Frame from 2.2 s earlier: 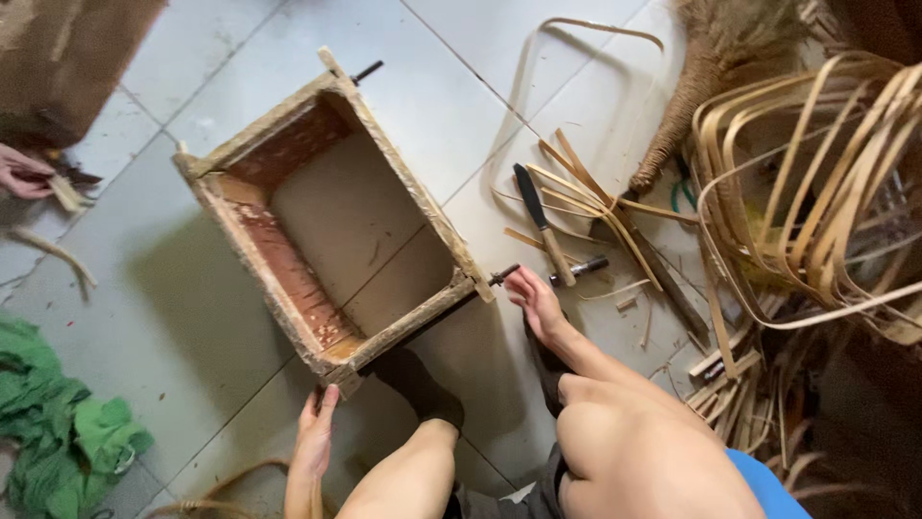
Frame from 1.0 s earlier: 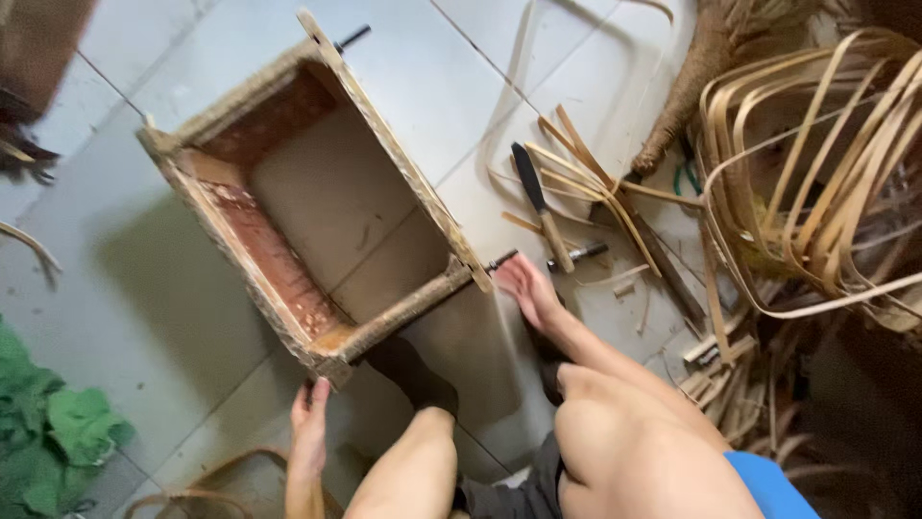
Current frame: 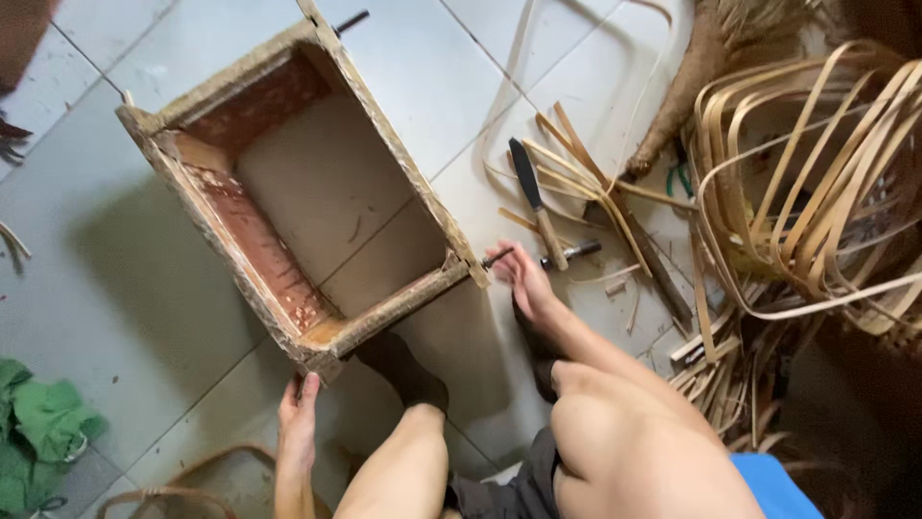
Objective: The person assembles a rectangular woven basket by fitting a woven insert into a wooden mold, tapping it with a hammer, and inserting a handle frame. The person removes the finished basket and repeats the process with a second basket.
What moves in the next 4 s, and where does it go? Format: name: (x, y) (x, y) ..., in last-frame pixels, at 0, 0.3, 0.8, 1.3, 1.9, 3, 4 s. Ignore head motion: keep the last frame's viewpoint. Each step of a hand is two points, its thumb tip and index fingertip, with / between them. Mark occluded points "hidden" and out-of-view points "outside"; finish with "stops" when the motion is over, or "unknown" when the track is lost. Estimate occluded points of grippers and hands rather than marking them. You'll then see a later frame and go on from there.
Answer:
right hand: (522, 254)/(499, 255) (522, 251)/(499, 253) (519, 250)/(494, 253) (516, 255)/(495, 256) (514, 256)/(493, 258) (477, 260)/(477, 255) (544, 262)/(536, 241)

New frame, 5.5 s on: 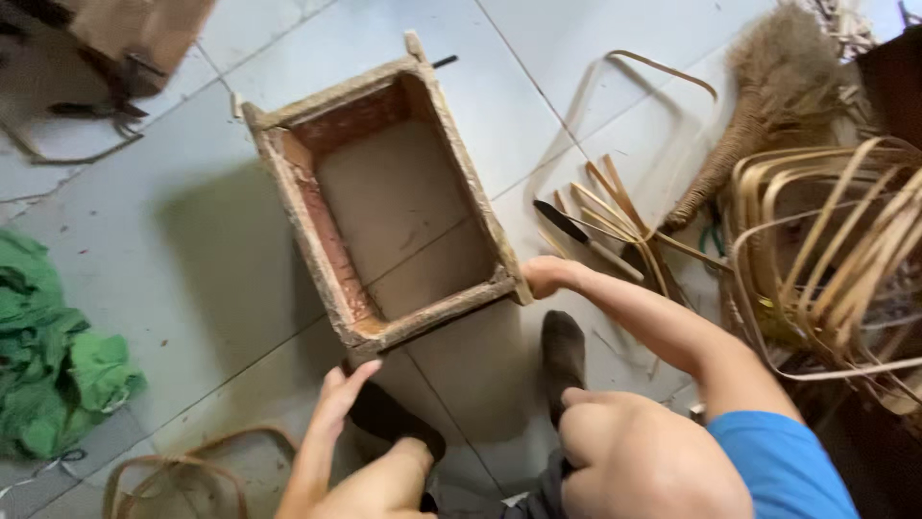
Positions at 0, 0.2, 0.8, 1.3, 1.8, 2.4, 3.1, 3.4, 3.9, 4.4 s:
rectangular wooden mold: (386, 206) (392, 206) (410, 258) (408, 256) (412, 254) (404, 229) (408, 237) (414, 230) (416, 228) (402, 227)
black socket wrench: (555, 271) (568, 270) (564, 307) (493, 97) (467, 105) (462, 106) (476, 118) (478, 108) (475, 105) (511, 87)
left hand: (377, 360)/(368, 358) (381, 358)/(371, 366) (374, 413)/(358, 409) (287, 191)/(296, 208) (294, 200)/(294, 212) (293, 187)/(301, 202) (296, 186)/(307, 198) (300, 190)/(311, 199) (294, 184)/(293, 193) (322, 175)/(303, 178)
right hand: (527, 291)/(522, 284) (528, 281)/(526, 270) (557, 334)/(564, 327) (474, 114)/(459, 103) (449, 124)/(432, 108) (443, 127)/(438, 122) (454, 139)/(456, 139) (448, 133)/(450, 131) (446, 134)/(451, 133) (485, 104)/(473, 97)

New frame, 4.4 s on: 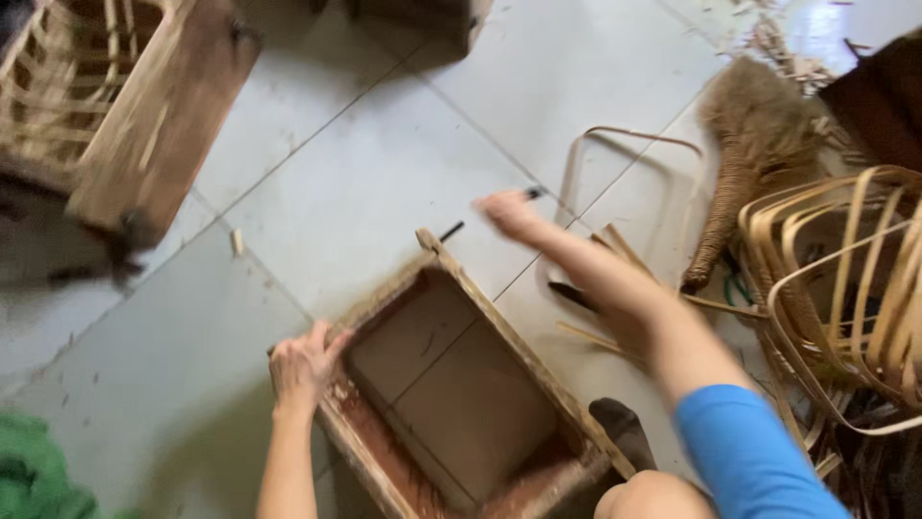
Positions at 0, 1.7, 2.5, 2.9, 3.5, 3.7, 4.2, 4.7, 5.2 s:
rectangular wooden mold: (449, 396) (361, 471) (385, 452) (391, 433) (384, 440) stops
black socket wrench: (521, 198) hidden hidden (626, 449) stops
rectangular rattan hoop: outside outside outside outside (431, 328) (429, 335) (423, 346) (414, 342) (428, 338)
left hand: (345, 336)/(323, 336) outside outside outside outside outside outside outside outside

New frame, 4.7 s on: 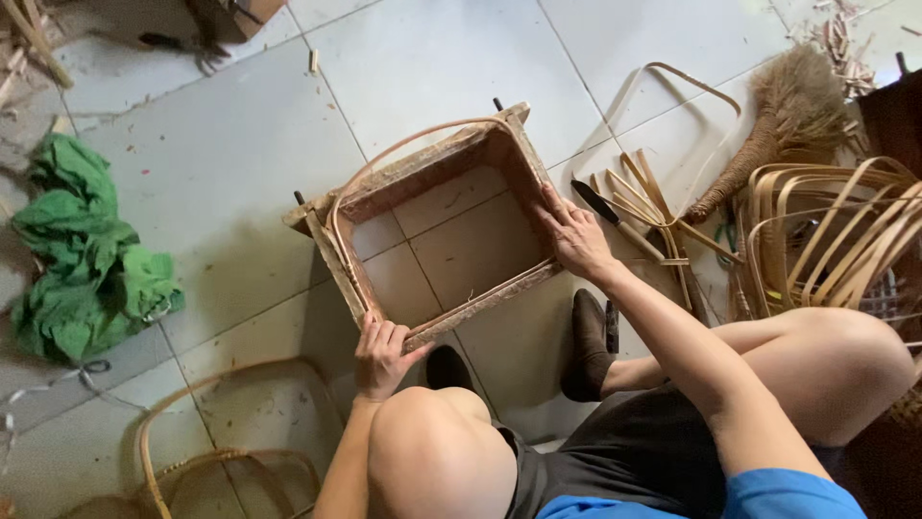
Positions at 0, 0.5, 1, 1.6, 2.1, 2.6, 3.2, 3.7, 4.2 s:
rectangular rattan hoop: (444, 223) (439, 228) (447, 224) (437, 230) (435, 237) (437, 235) (436, 234) (444, 242) (447, 252)
left hand: (428, 345)/(405, 336) (431, 345)/(407, 331) (444, 337)/(412, 324) (446, 335)/(413, 321) (428, 354)/(400, 333) (430, 351)/(398, 342) (338, 255)/(320, 261) (361, 248)/(348, 240) (411, 204)/(407, 199)
right hand: (560, 234)/(538, 205) (572, 272)/(550, 243) (579, 258)/(562, 238) (578, 255)/(569, 243) (560, 262)/(564, 250) (430, 160)/(409, 155) (428, 185)/(398, 176) (432, 196)/(416, 186) (492, 157)/(472, 133)

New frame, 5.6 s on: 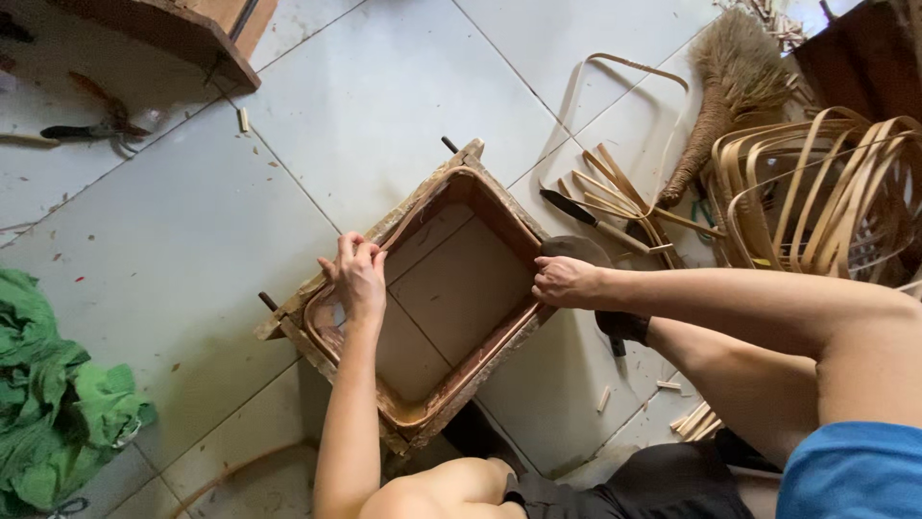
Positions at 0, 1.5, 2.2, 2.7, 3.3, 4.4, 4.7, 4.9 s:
rectangular rattan hoop: (428, 296) (414, 283) (424, 273) (429, 263) (421, 273) (412, 283) stops
left hand: (381, 253)/(375, 252) (396, 384)/(397, 367) (362, 222)/(362, 215) (362, 225)/(364, 216) (368, 226)/(370, 229) (385, 248)/(370, 246) (385, 248)/(374, 243) (389, 243)/(378, 240)
right hand: (554, 294)/(538, 286) (471, 287)/(449, 285) (494, 178)/(474, 149) (490, 179)/(470, 144) (499, 193)/(477, 155) (592, 178)/(592, 165) (542, 283)/(524, 273) (545, 282)/(540, 280)

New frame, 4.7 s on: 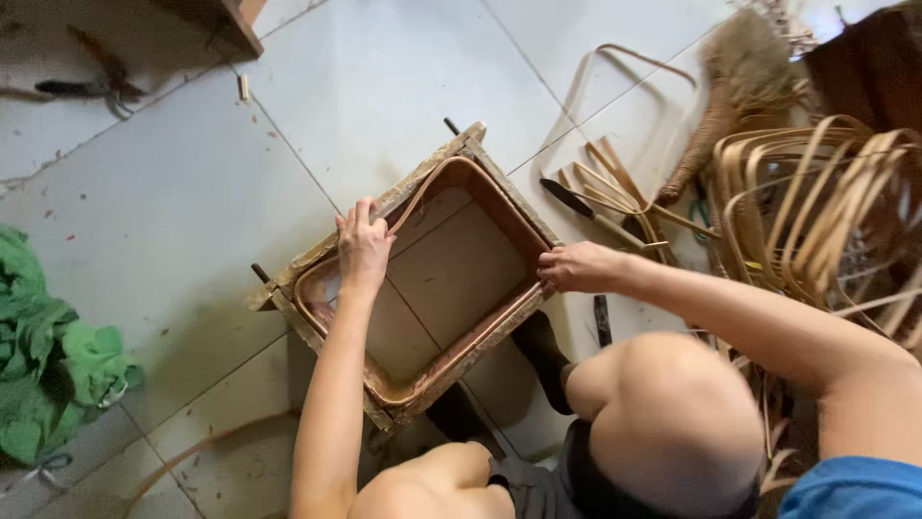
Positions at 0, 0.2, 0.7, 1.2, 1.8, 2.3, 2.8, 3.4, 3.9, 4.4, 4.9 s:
rectangular rattan hoop: (422, 280) (427, 275) (433, 283) (436, 293) (432, 287) (430, 289) (430, 282) (437, 293) (423, 295) stops
left hand: (394, 237)/(383, 232) (398, 233)/(387, 231) (397, 251)/(386, 250) (392, 242)/(384, 233) (390, 240)/(379, 242) (391, 245)/(378, 240) (410, 237)/(373, 200) (412, 235)/(382, 221) (380, 434)/(385, 419) (385, 455)/(384, 437) (381, 450)/(381, 435)
right hand: (556, 287)/(538, 274) (558, 285)/(553, 282) (562, 293)/(549, 293) (541, 317)/(538, 309) (482, 177)/(457, 144) (484, 181)/(450, 155) (458, 374)/(440, 372) (459, 383)/(458, 369) (457, 383)/(449, 375) (455, 374)/(443, 364) (459, 382)/(451, 371)

